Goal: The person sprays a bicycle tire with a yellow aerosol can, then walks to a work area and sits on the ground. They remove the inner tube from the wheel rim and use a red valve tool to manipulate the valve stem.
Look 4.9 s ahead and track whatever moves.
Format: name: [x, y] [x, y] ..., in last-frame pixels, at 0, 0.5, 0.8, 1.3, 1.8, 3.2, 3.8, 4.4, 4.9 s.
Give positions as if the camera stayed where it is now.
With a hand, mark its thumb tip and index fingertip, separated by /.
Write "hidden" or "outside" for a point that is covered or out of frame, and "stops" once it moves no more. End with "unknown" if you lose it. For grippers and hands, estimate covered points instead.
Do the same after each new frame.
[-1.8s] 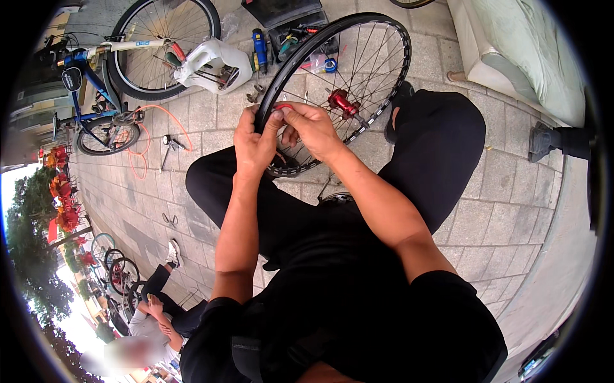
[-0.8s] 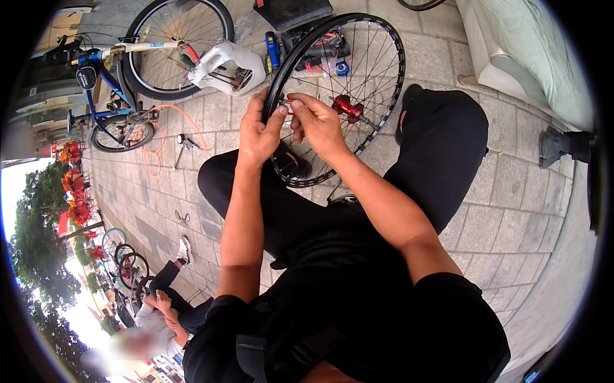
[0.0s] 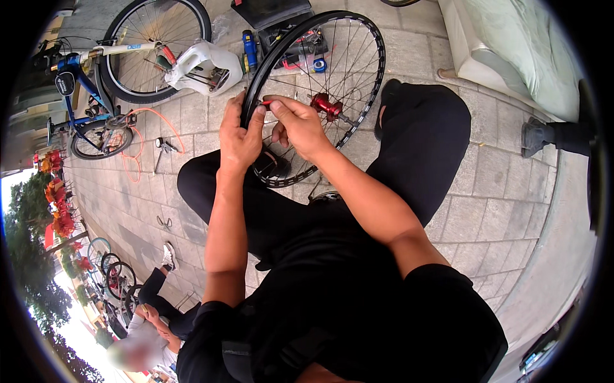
left hand: [262, 108]/[248, 93] [268, 109]/[252, 98] [267, 114]/[252, 103] [270, 111]/[253, 102] [259, 103]/[250, 104] [257, 110]/[248, 94] [261, 104]/[248, 96] [263, 106]/[248, 97] [275, 109]/[255, 87]
right hand: [276, 102]/[267, 99] [278, 100]/[267, 103] [269, 104]/[262, 110] [272, 104]/[264, 107] [268, 120]/[264, 113] [274, 98]/[270, 91] [275, 100]/[269, 96] [274, 99]/[269, 96] [277, 92]/[266, 97]

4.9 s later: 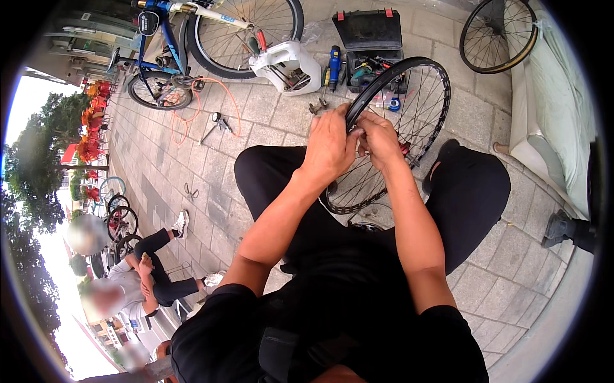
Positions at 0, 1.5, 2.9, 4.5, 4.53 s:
left hand: [356, 132]/[346, 106] [355, 124]/[340, 110] [353, 126]/[336, 103] [365, 126]/[358, 106] [366, 126]/[359, 105]
right hand: [360, 117]/[348, 118] [351, 137]/[350, 123] [362, 117]/[361, 110] [376, 117]/[364, 119] [376, 117]/[364, 119]

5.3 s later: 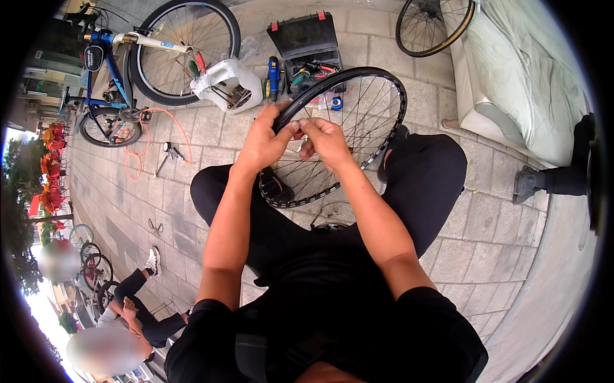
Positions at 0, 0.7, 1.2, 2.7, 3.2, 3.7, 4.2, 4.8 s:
small red valve tool: [298, 134] [304, 119] [305, 115] [310, 121] [310, 121] [310, 121] [310, 121] [310, 112]
left hand: [295, 124]/[290, 108] [297, 120]/[295, 95] [299, 117]/[292, 91] [303, 123]/[296, 101] [313, 127]/[304, 106] [311, 122]/[300, 114] [296, 125]/[282, 105] [295, 126]/[282, 108]
right hand: [303, 121]/[295, 129] [314, 116]/[308, 118] [312, 121]/[307, 116] [314, 122]/[313, 115] [323, 115]/[313, 120] [320, 117]/[312, 113] [318, 117]/[315, 120] [318, 116]/[313, 113]

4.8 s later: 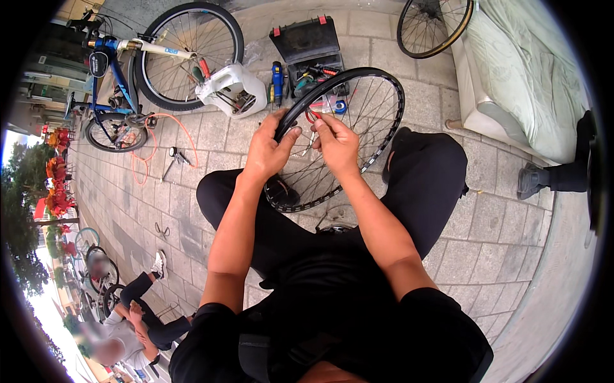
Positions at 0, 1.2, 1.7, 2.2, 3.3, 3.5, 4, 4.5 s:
black bicycle wheel with red hub: [350, 132] [344, 136] [337, 132] [341, 130] [342, 130] [342, 129] [350, 134] [352, 135]
small red valve tool: [312, 116] hidden hidden [298, 127] [297, 131] [298, 129] hidden hidden
left hand: [298, 129]/[285, 112] [307, 123]/[297, 118] [306, 131]/[291, 114] [296, 136]/[283, 111] [293, 131]/[290, 108] [294, 131]/[291, 107] [303, 138]/[299, 118] [307, 138]/[298, 122]
right hand: [320, 119]/[315, 116] [307, 133]/[304, 122] [296, 140]/[292, 149] [306, 127]/[301, 124] [306, 131]/[295, 122] [309, 130]/[296, 122] [312, 123]/[299, 120] [312, 123]/[303, 131]

